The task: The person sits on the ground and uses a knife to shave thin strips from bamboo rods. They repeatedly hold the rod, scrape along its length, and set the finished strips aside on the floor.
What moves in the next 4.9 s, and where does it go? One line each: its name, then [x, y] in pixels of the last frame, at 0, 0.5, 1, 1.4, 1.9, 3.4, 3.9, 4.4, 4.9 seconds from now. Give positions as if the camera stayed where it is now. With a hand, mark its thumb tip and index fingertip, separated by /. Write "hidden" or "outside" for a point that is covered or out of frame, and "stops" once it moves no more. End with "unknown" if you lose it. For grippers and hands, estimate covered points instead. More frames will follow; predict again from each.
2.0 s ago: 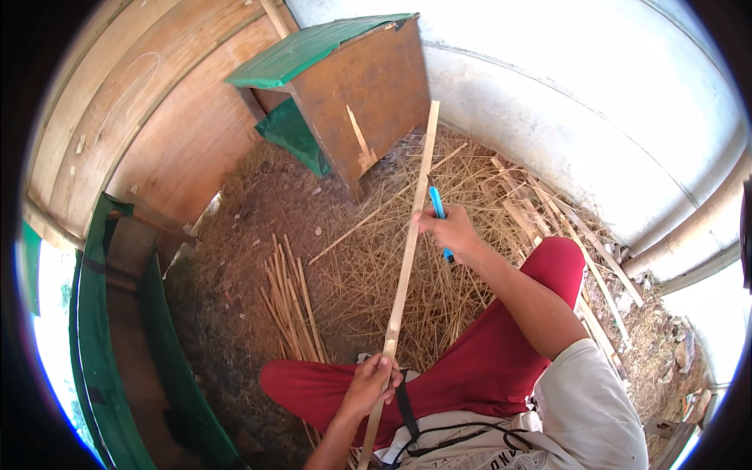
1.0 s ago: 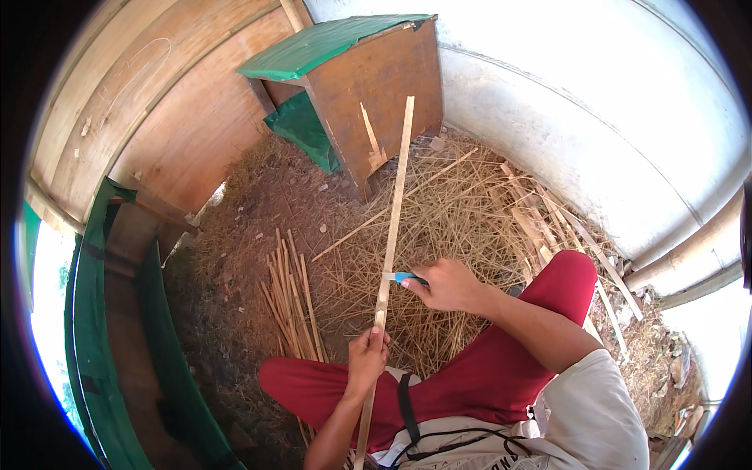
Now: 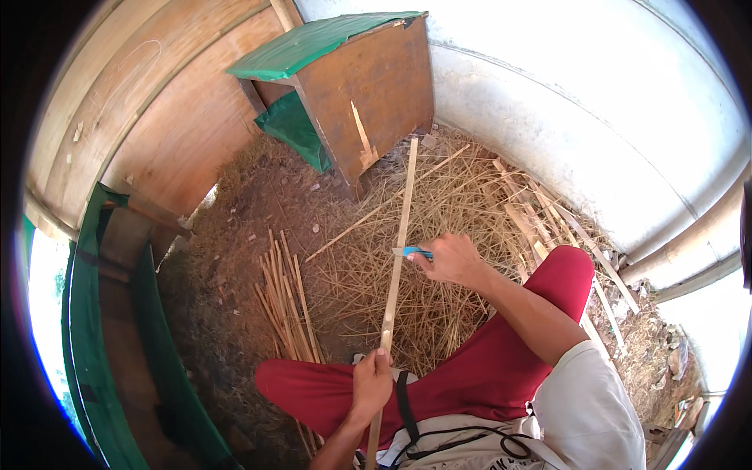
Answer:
long flat bamboo strip: [391, 300] [392, 320] [389, 343] [388, 351] [386, 360] [352, 300] [384, 277] stops
blue utility knife: [418, 253] [431, 226] [446, 216] [446, 219] [446, 224] [449, 201] [443, 223] [441, 218] [441, 215]
left hand: [378, 349]/[387, 364] [371, 383]/[380, 400] [363, 421]/[363, 427] [359, 437]/[364, 447] [364, 457]/[360, 459] [329, 381]/[338, 397] [356, 358]/[361, 371] [365, 357]/[370, 366] [368, 352]/[352, 340]
right hand: [412, 256]/[421, 255] [425, 230]/[438, 236] [439, 218]/[451, 227] [438, 220]/[452, 231] [439, 226]/[456, 234] [436, 200]/[449, 227] [420, 220]/[419, 226] [418, 218]/[417, 223] [421, 211]/[416, 215]

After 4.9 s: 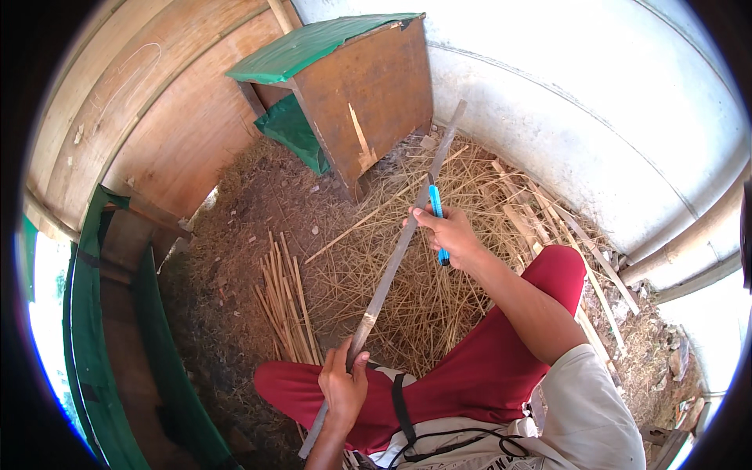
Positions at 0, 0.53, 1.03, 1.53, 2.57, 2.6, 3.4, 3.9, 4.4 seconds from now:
long flat bamboo strip: [387, 277] [382, 278] [370, 274] [375, 275] [377, 289] [377, 290] [378, 317] [395, 346] [388, 372]
blue utility knife: [438, 216] [433, 218] [450, 208] [451, 221] [399, 274] [399, 274] [402, 271] [442, 220] [480, 208]
left hand: [365, 352]/[350, 341] [361, 354]/[344, 345] [360, 358]/[345, 352] [361, 361]/[349, 355] [365, 351]/[381, 355] [365, 350]/[381, 355] [365, 369]/[381, 376] [369, 414]/[381, 422] [344, 448]/[350, 451]
right hand: [417, 213]/[413, 217] [414, 214]/[406, 217] [428, 203]/[429, 210] [473, 234]/[453, 240] [396, 282]/[404, 271] [395, 282]/[403, 271] [395, 277]/[404, 271] [435, 225]/[453, 236] [472, 212]/[485, 219]

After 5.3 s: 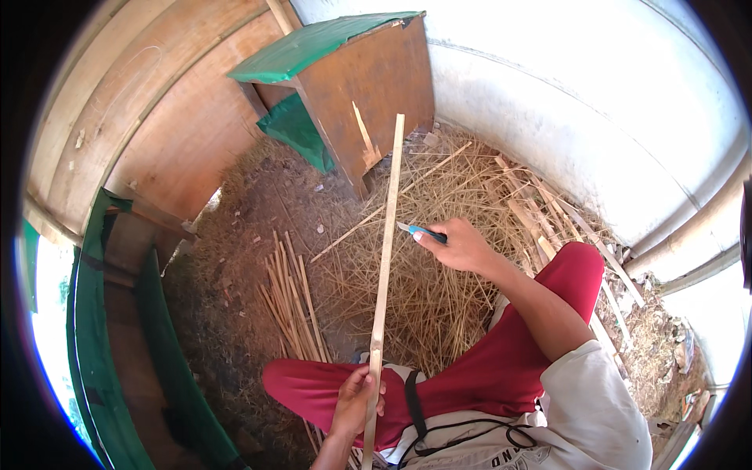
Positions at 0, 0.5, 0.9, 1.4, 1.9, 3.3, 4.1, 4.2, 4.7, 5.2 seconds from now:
long flat bamboo strip: [382, 296] [390, 289] [386, 298] [382, 321] [397, 358] [393, 311] [369, 217] [370, 213] [357, 230] [345, 231]
blue utility knife: [424, 233] [413, 276] [409, 259] [408, 252] [454, 208] [466, 187] [527, 161] [523, 160] [515, 164] [486, 160]
left hand: [370, 375]/[379, 370] [377, 347]/[392, 346] [375, 356]/[390, 359] [370, 389]/[385, 393] [355, 439]/[372, 441] [323, 410]/[351, 413] [291, 274]/[284, 256] [290, 272]/[283, 254] [293, 281]/[286, 265] [288, 283]/[282, 265]
right hand: [419, 236]/[429, 247] [407, 283]/[419, 280] [405, 267]/[412, 263] [408, 250]/[421, 253] [454, 210]/[469, 216] [439, 176]/[446, 188] [522, 129]/[509, 135] [518, 130]/[504, 135] [505, 136]/[497, 138] [469, 164]/[474, 173]

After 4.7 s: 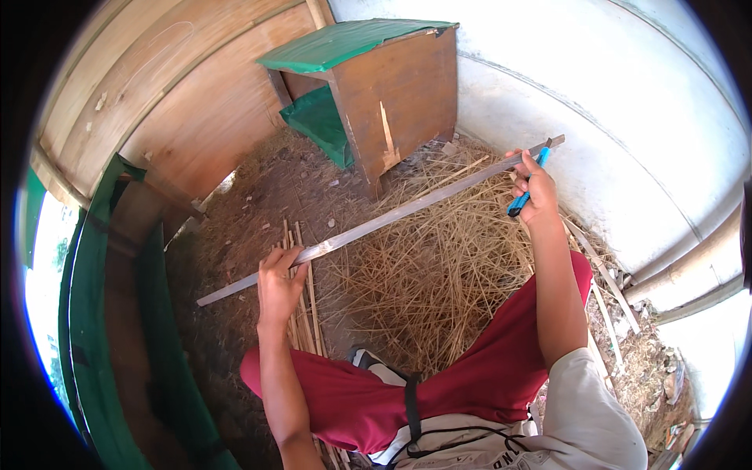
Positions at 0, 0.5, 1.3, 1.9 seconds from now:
blue utility knife: [531, 179] [504, 171] [430, 220] [435, 217]
right hand: [525, 151]/[516, 152] [488, 173]/[491, 183] [438, 223]/[428, 206] [439, 216]/[429, 200]

